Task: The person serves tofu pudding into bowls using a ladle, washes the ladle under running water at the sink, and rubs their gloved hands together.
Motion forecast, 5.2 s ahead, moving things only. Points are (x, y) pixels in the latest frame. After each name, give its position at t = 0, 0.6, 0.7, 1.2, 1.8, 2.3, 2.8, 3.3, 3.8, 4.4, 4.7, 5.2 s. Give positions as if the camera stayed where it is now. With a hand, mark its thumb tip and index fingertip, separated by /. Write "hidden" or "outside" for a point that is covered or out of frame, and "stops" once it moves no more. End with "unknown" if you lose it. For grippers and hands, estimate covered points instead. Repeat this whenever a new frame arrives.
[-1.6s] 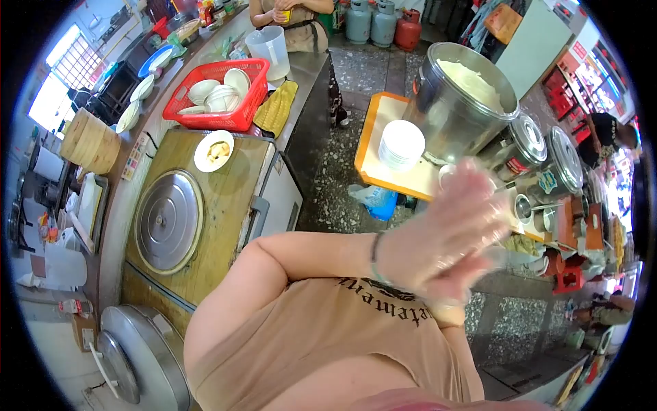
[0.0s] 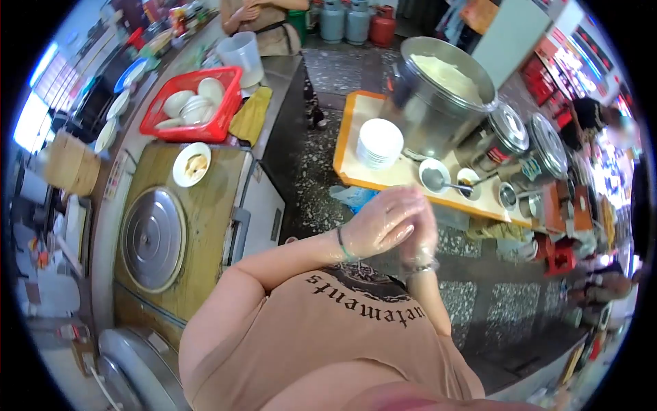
left hand: (411, 231)/(424, 211) (410, 253)/(424, 238) (405, 249)/(416, 237) (407, 234)/(414, 234) (382, 264)/(384, 263) (384, 263)/(390, 261) (384, 251)/(394, 243) (399, 246)/(409, 240) (417, 205)/(429, 199) (522, 310)/(532, 286) (551, 298)/(557, 283) (575, 287)/(574, 281)
right hand: (413, 205)/(405, 189) (360, 226)/(357, 212) (368, 232)/(366, 218) (392, 239)/(386, 241) (381, 246)/(370, 231) (388, 238)/(373, 234) (390, 251)/(386, 227) (382, 258)/(372, 241) (413, 200)/(404, 193) (517, 310)/(528, 302) (541, 318)/(546, 319) (572, 289)/(573, 297)

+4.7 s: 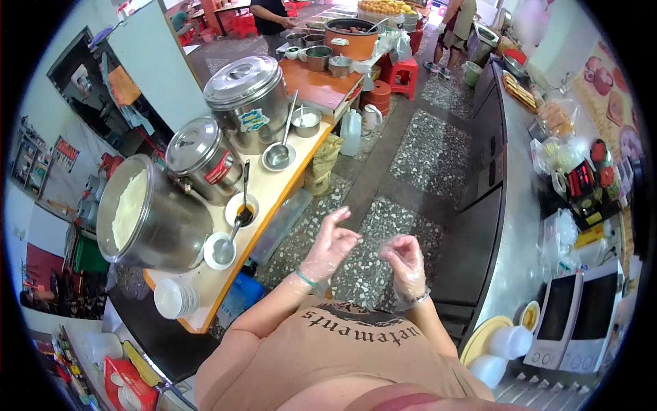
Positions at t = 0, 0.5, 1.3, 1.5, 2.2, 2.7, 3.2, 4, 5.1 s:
left hand: (353, 242)/(344, 209) (402, 124)/(391, 125) (446, 65)/(446, 66) (444, 56)/(447, 57) (464, 43)/(466, 46) (463, 33)/(463, 35) (452, 16)/(452, 18) (460, 7)/(463, 8) outside
right hand: (384, 255)/(394, 243) (404, 128)/(415, 132) (441, 68)/(444, 68) (439, 59)/(439, 59) (458, 39)/(459, 44) (459, 29)/(459, 33) (455, 19)/(454, 18) (453, 8)/(452, 9) outside

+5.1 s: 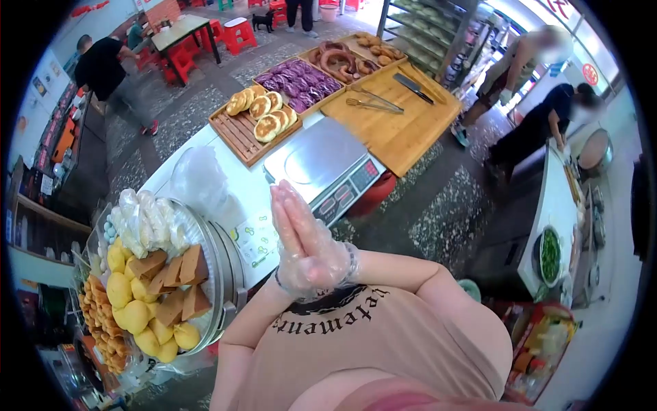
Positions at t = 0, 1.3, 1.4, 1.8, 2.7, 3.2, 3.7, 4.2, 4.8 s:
left hand: (330, 256)/(278, 201) (323, 203)/(319, 184) (312, 191)/(302, 177) (356, 201)/(352, 202) (234, 146)/(246, 124) (238, 148)/(251, 127) (317, 132)/(318, 119) (346, 140)/(346, 124) (372, 151)/(374, 131)
right hand: (309, 279)/(286, 202) (275, 210)/(271, 196) (288, 175)/(288, 157) (348, 114)/(334, 105) (278, 182)/(255, 196) (283, 227)/(285, 231) (326, 215)/(324, 215) (332, 216)/(329, 222) (365, 143)/(345, 154)

